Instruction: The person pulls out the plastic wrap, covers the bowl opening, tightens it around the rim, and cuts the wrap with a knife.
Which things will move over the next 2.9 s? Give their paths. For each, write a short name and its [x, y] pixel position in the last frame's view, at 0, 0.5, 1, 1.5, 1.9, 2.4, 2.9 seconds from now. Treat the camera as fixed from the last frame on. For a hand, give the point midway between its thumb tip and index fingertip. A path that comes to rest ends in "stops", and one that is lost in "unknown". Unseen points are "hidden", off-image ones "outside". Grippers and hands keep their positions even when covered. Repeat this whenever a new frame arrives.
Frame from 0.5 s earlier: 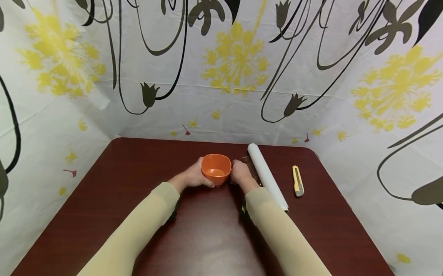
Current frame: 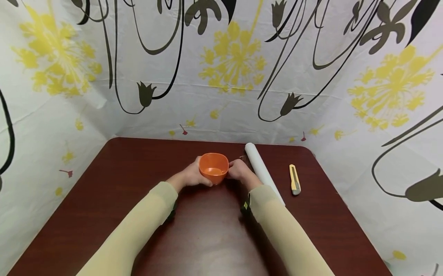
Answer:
right hand: [229, 172] [232, 171] [232, 171] [230, 175] [224, 179] stops

